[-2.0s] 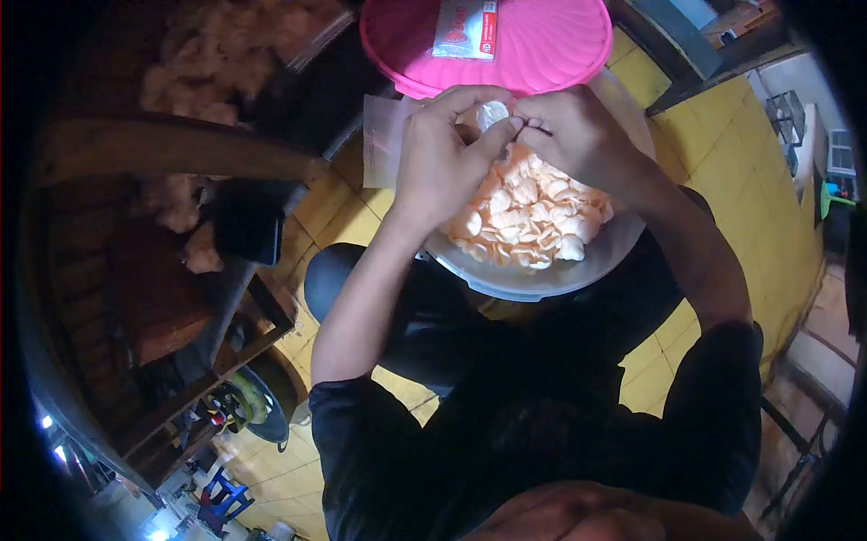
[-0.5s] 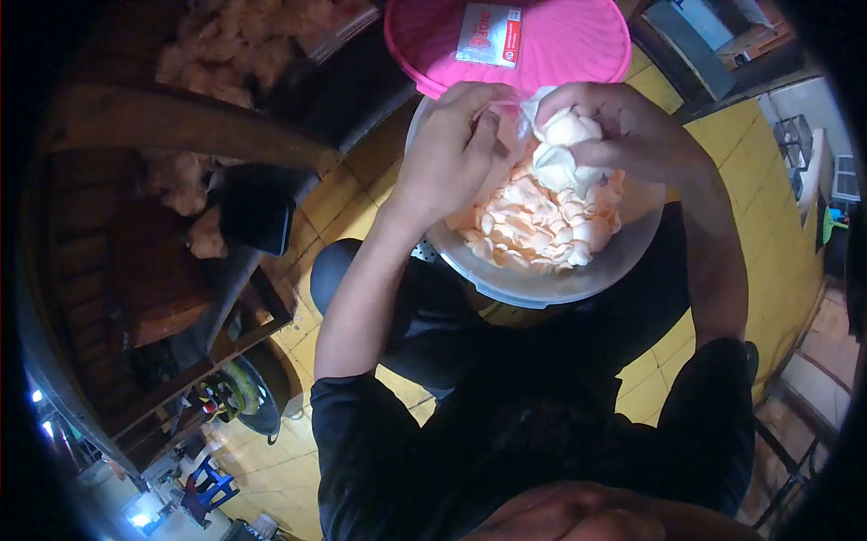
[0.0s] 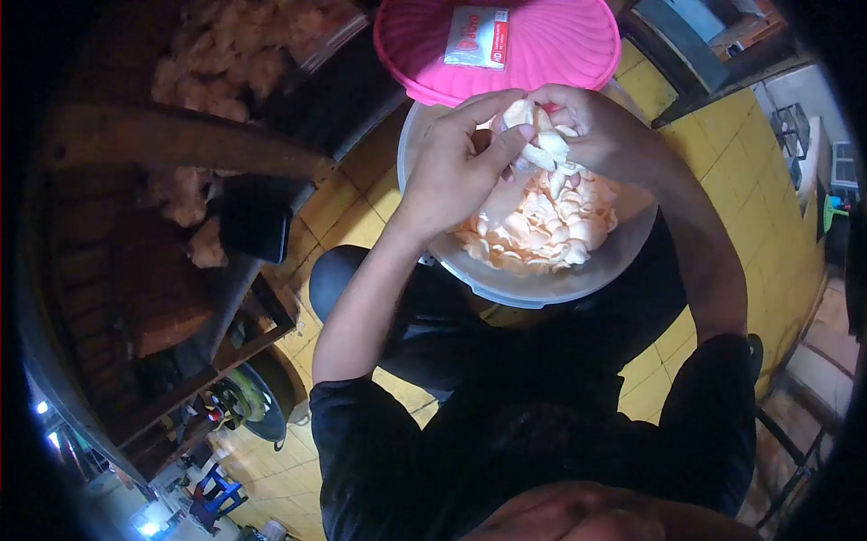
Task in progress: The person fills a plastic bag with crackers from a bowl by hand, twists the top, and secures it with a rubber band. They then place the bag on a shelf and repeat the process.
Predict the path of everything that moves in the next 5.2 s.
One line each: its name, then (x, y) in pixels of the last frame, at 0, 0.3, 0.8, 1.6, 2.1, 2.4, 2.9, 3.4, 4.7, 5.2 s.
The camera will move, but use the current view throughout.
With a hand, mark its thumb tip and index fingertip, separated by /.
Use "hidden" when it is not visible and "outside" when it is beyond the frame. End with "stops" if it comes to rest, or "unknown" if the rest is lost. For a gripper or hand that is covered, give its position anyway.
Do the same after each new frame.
clear plastic bag: (507, 183) (505, 188) (522, 153) (503, 206) (489, 172) (499, 157) (503, 169) (447, 164) (484, 158) (462, 156)
handful of crackers: (538, 135) (538, 131) (540, 139) (531, 112) hidden hidden hidden hidden hidden hidden
left hand: (527, 132)/(521, 97) (507, 129)/(504, 99) (555, 161)/(545, 128) (519, 130)/(508, 96) (492, 111)/(497, 93) (470, 129)/(481, 115) (483, 133)/(488, 112) (415, 131)/(430, 128) (478, 135)/(484, 105) (442, 128)/(452, 119)
right hand: (540, 142)/(519, 107) (547, 118)/(522, 103) (535, 136)/(535, 113) (522, 135)/(510, 104) (514, 132)/(499, 116) (514, 136)/(505, 113) (517, 149)/(521, 144) (507, 188)/(512, 173) (516, 133)/(496, 109) (511, 120)/(494, 106)

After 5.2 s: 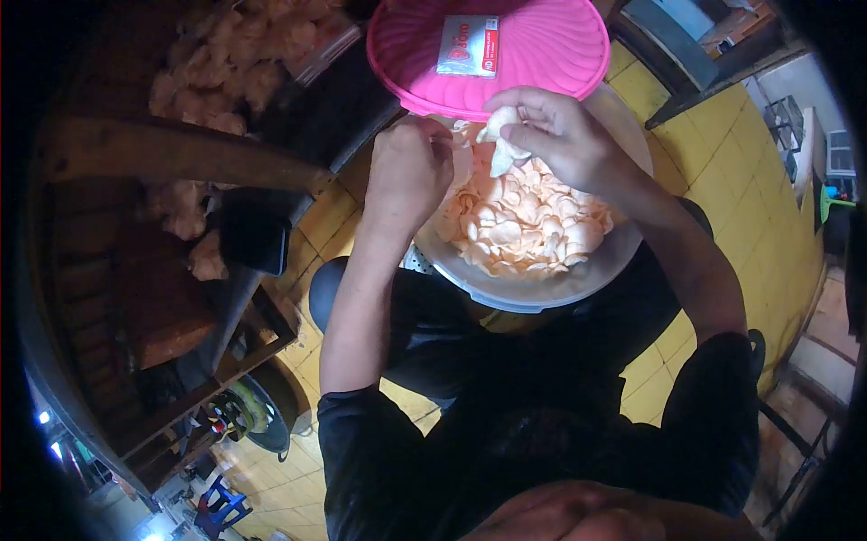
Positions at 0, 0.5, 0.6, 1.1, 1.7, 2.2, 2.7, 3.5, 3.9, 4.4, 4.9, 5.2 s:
clear plastic bag: (457, 165) (486, 175) (491, 162) (484, 150) (507, 168) (490, 86) (377, 91) (427, 88) (373, 97) (469, 88) (386, 82) (430, 89)
left hand: (436, 138)/(446, 129) (497, 145)/(501, 117) (502, 143)/(503, 116) (467, 133)/(480, 108) (484, 118)/(486, 105) (495, 114)/(551, 124) (375, 77)/(431, 103) (458, 94)/(480, 92) (383, 78)/(427, 70) (504, 139)/(529, 70) (395, 77)/(436, 120) (445, 91)/(494, 122)
right hand: (503, 128)/(486, 115) (502, 138)/(484, 121) (502, 142)/(490, 122) (526, 137)/(521, 120) (506, 156)/(500, 126) (514, 194)/(495, 176) (528, 148)/(513, 129) (519, 140)/(506, 117) (555, 105)/(545, 64) (493, 214)/(465, 205) (524, 209)/(495, 165) (489, 209)/(471, 173)

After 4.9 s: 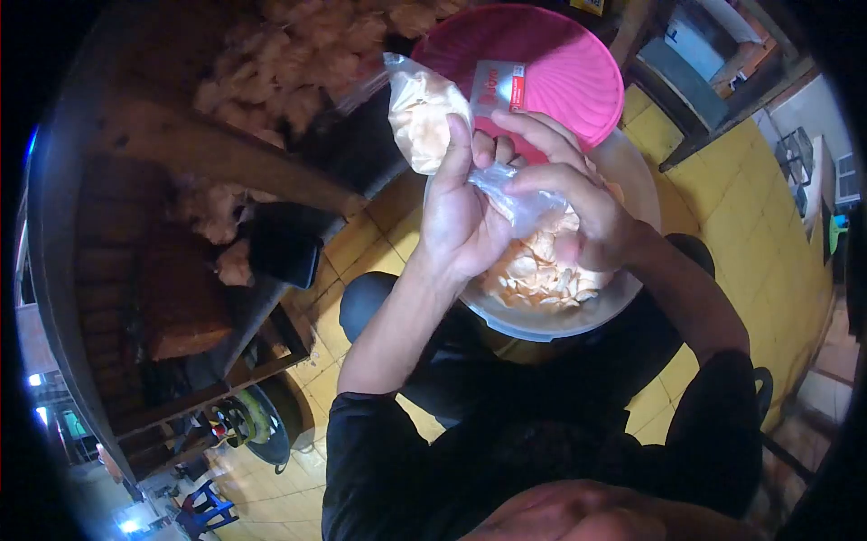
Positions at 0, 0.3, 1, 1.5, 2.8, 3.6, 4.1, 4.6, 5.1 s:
clear plastic bag: (431, 122) (465, 131) (459, 98) (539, 219) (516, 186) (534, 177) (535, 208) (519, 190) (524, 196)
left hand: (436, 118)/(470, 158) (478, 133)/(518, 163) (480, 126)/(511, 128) (530, 180)/(521, 180) (523, 176)/(520, 155) (541, 175)/(535, 158) (535, 191)/(528, 172) (521, 188)/(509, 176) (514, 175)/(522, 150)
right hand: (540, 237)/(517, 199) (510, 238)/(496, 206) (567, 143)/(554, 139) (537, 174)/(536, 169) (537, 170)/(526, 149) (558, 154)/(554, 143) (544, 178)/(540, 165) (537, 174)/(535, 166) (541, 181)/(537, 163)

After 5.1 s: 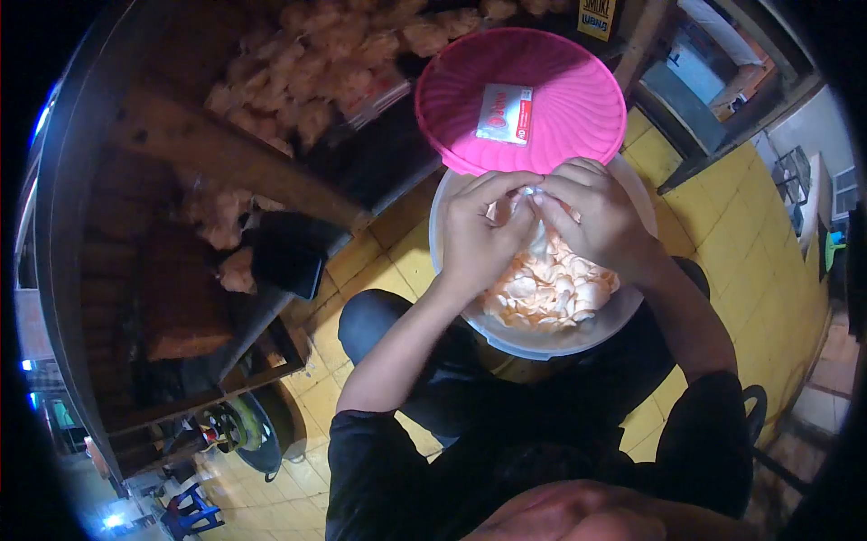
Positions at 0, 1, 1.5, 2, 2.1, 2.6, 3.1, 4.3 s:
clear plastic bag: (530, 219) (528, 137) hidden hidden hidden hidden hidden hidden
packet of plastic bags with red and white label: (504, 114) (504, 114) (507, 114) (539, 148) (543, 156) (545, 152) (538, 142) (537, 131)
left hand: (520, 199)/(530, 175) (471, 129)/(488, 103) (484, 140)/(495, 117) (532, 159)/(532, 148) (531, 160)/(536, 149) (536, 177)/(541, 165) (536, 175)/(529, 166) (563, 193)/(557, 175)
right hand: (546, 206)/(543, 188) (593, 132)/(582, 120) (563, 171)/(556, 153) (563, 171)/(551, 153) (557, 183)/(546, 168) (554, 181)/(545, 172) (556, 182)/(553, 173) (539, 175)/(549, 128)

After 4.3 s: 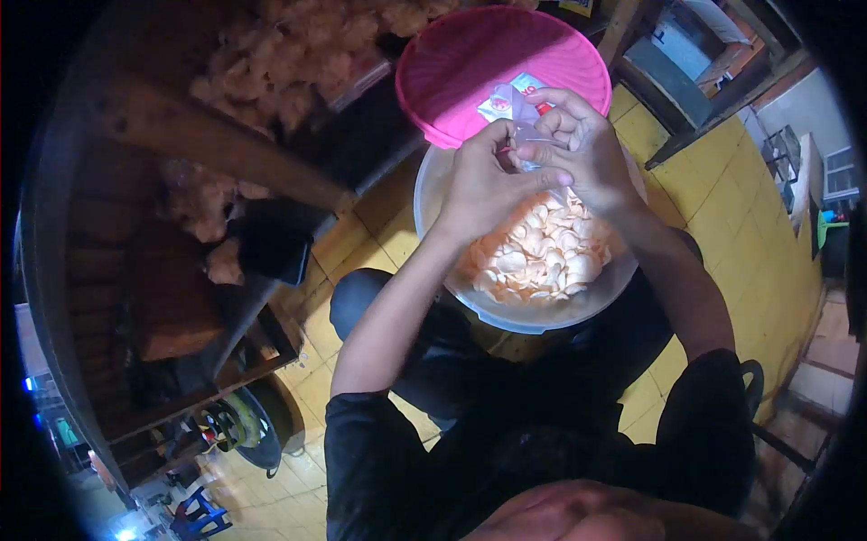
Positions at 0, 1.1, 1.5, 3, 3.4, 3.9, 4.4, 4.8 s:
clear plastic bag: (532, 135) (462, 133) (463, 119) (475, 134) (473, 128) (467, 138) (490, 161) (491, 177)
handful of crackers: hidden hidden hidden hidden (499, 258) (517, 124) (523, 145) (518, 159)
left hand: (548, 160)/(542, 142) (423, 121)/(441, 114) (425, 124)/(439, 110) (443, 131)/(459, 113) (447, 133)/(457, 115) (487, 141)/(491, 114) (485, 139)/(488, 131) (478, 162)/(488, 149)
right hand: (523, 142)/(532, 96) (506, 208)/(506, 168) (510, 243)/(500, 232) (511, 292)/(482, 261) (514, 271)/(513, 264) (517, 129)/(503, 99) (510, 149)/(501, 133) (502, 174)/(495, 157)

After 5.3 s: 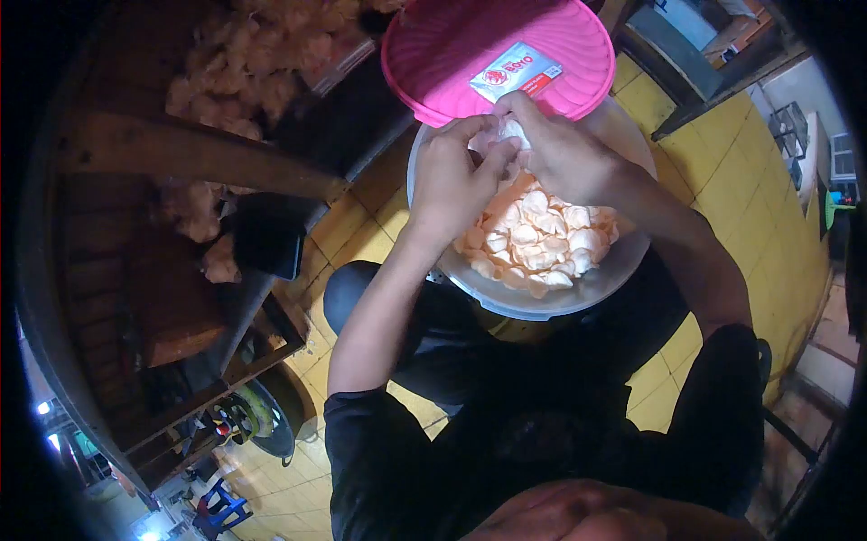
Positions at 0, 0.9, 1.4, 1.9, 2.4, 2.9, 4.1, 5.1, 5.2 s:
clear plastic bag: (499, 149) (505, 160) (491, 154) (466, 154) (470, 152) (497, 150) (498, 164) (499, 156) (506, 155)
left hand: (504, 142)/(494, 125) (489, 135)/(494, 127) (488, 140)/(492, 132) (454, 141)/(458, 125) (452, 135)/(458, 123) (508, 154)/(508, 129) (473, 141)/(490, 131) (463, 134)/(472, 112) (464, 137)/(474, 113)
right hand: (522, 149)/(503, 112) (508, 145)/(507, 126) (503, 150)/(495, 127) (528, 224)/(523, 194) (525, 250)/(518, 241) (513, 144)/(511, 118) (513, 146)/(507, 129) (525, 142)/(502, 124) (530, 136)/(498, 112)

